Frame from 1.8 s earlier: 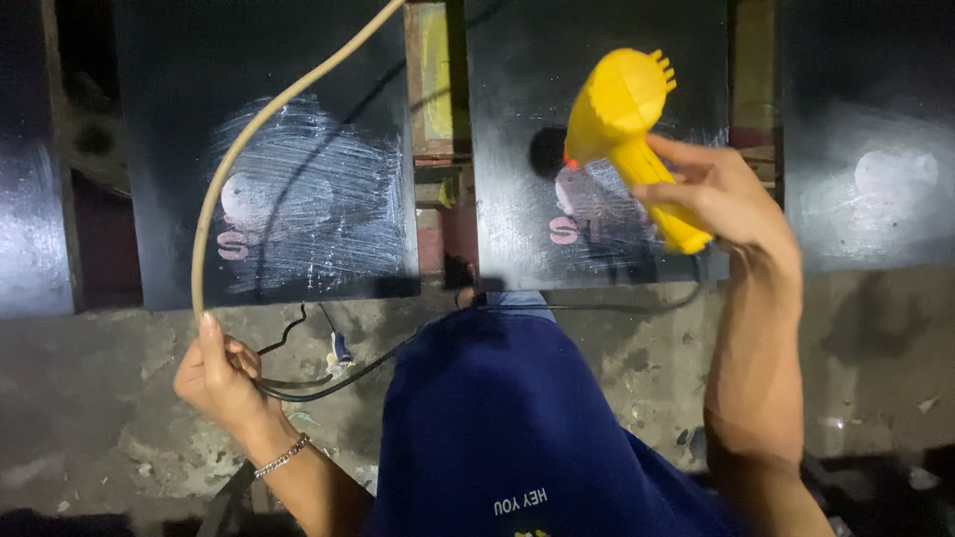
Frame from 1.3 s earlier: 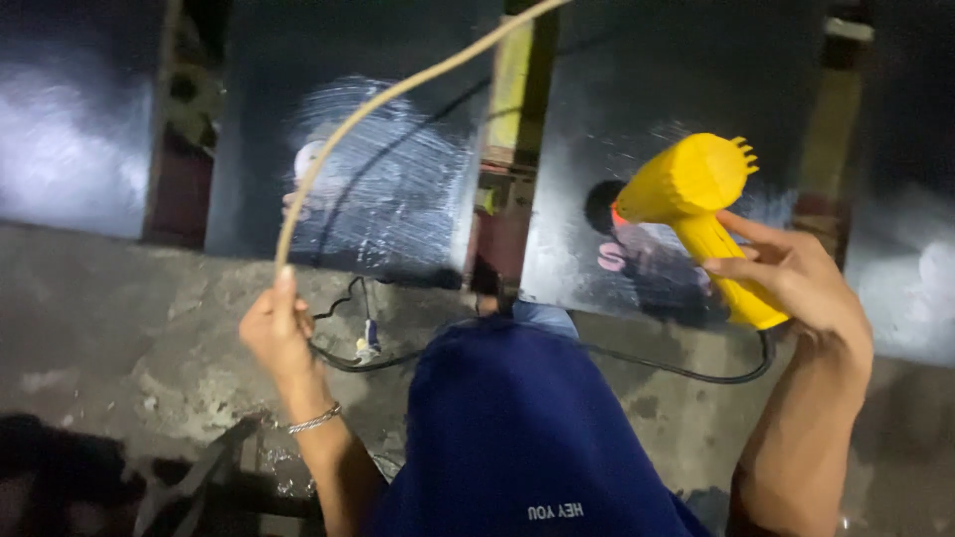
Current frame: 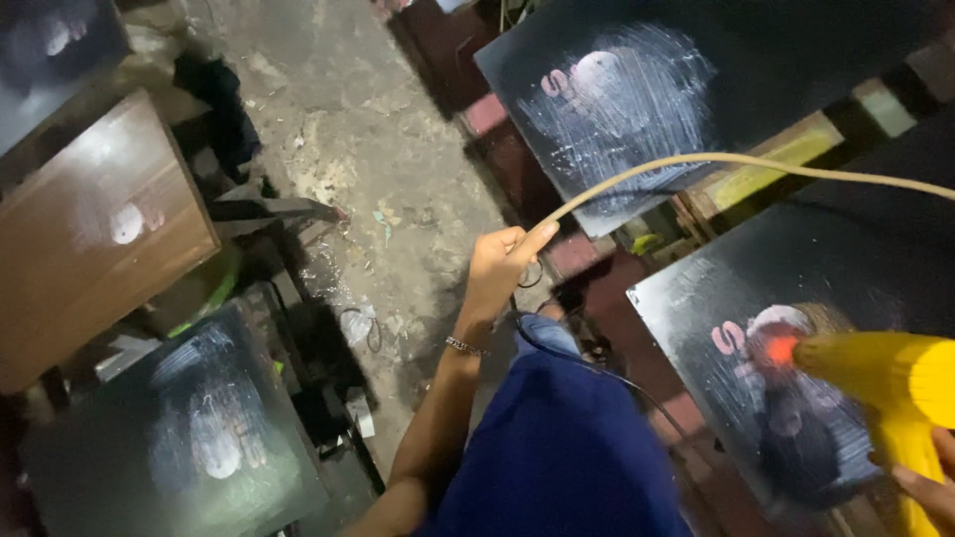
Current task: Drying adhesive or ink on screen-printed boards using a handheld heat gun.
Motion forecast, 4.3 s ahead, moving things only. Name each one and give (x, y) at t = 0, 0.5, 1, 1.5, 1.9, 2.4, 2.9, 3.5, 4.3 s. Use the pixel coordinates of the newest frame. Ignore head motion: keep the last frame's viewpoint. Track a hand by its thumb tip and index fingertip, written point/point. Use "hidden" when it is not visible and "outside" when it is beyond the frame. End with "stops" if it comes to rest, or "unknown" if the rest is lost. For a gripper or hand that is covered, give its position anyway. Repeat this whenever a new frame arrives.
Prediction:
yellow heat gun: (892, 391) (942, 418) (918, 424) (943, 418) outside outside outside outside outside
beige power cable: (716, 157) (783, 175) (638, 136) (654, 89) (712, 78) (726, 75) (781, 74) (792, 82) (789, 80)
left hand: (552, 228)/(513, 263) (551, 250)/(539, 273) (537, 203)/(527, 240) (550, 155)/(533, 191) (584, 135)/(563, 169) (580, 130)/(559, 163) (611, 121)/(586, 155) stops
right hand: (898, 476)/(900, 427) (905, 479)/(934, 439) (895, 481)/(915, 435) (905, 470)/(937, 435) (946, 475)/outside (950, 497)/outside outside (938, 533)/outside outside

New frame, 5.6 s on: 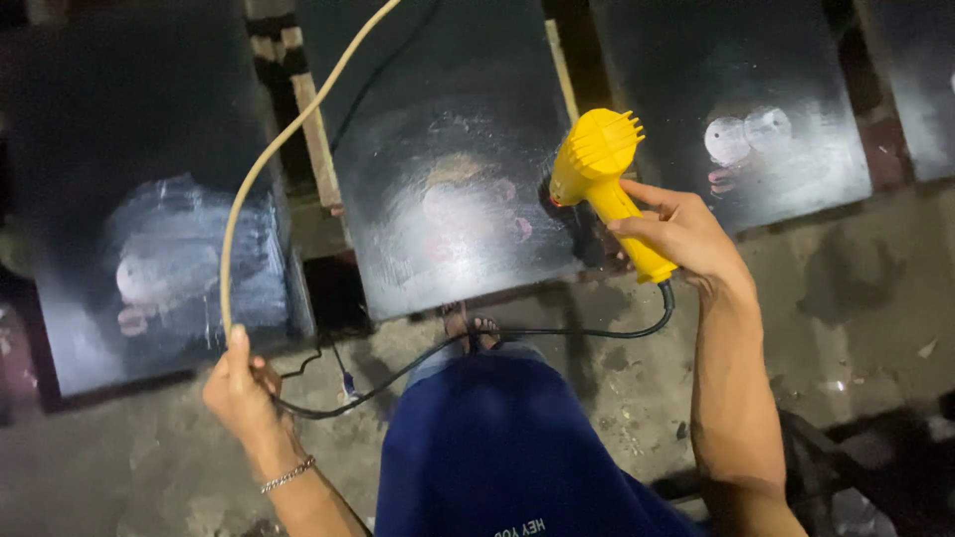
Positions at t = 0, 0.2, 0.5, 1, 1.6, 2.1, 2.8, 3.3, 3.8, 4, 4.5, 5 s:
yellow heat gun: (600, 176) (560, 194) (517, 227) (508, 242) (502, 256) (486, 267) (568, 190) (612, 184) (577, 133) (535, 129) (248, 209) (9, 240)
beige power cable: (266, 155) (267, 197) (272, 234) (236, 247) (147, 241) (179, 213) (196, 163) (228, 137) (220, 151) (183, 172) outside outside
left hand: (240, 329)/(259, 369) (250, 360)/(278, 399) (266, 389)/(294, 425) (214, 405)/(240, 439) (122, 398)/(147, 436) (137, 364)/(153, 404) (153, 322)/(171, 365) (181, 293)/(199, 334) (169, 310)/(186, 352) (137, 339)/(151, 372) outside outside
right hand: (612, 224)/(606, 183) (577, 246)/(580, 196) (546, 276)/(541, 223) (519, 296)/(529, 242) (501, 302)/(523, 256) (485, 323)/(504, 272) (564, 238)/(580, 199) (609, 233)/(624, 193) (578, 180)/(584, 146) (535, 179)/(542, 139) (256, 266)/(280, 215) (14, 289)/(51, 236)

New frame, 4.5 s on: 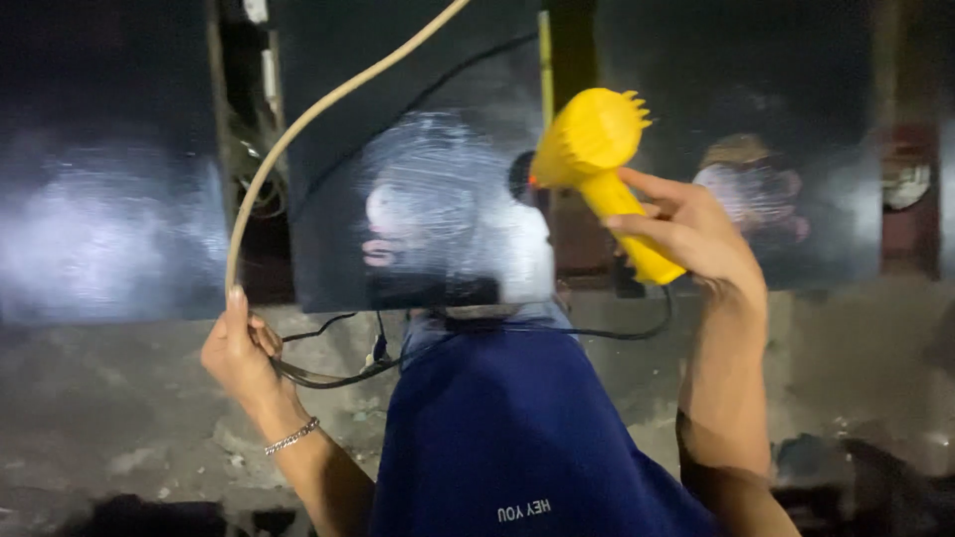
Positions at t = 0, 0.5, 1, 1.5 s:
yellow heat gun: (597, 167) (372, 158) (338, 151) (341, 120)
beige power cable: (306, 116) (79, 124) (106, 124) (106, 123)
left hand: (231, 292)/(260, 333) (0, 317)/(49, 353) (15, 303)/(53, 343) (9, 298)/(38, 342)
right hand: (605, 230)/(616, 178) (380, 210)/(401, 161) (343, 208)/(371, 151) (337, 184)/(370, 129)

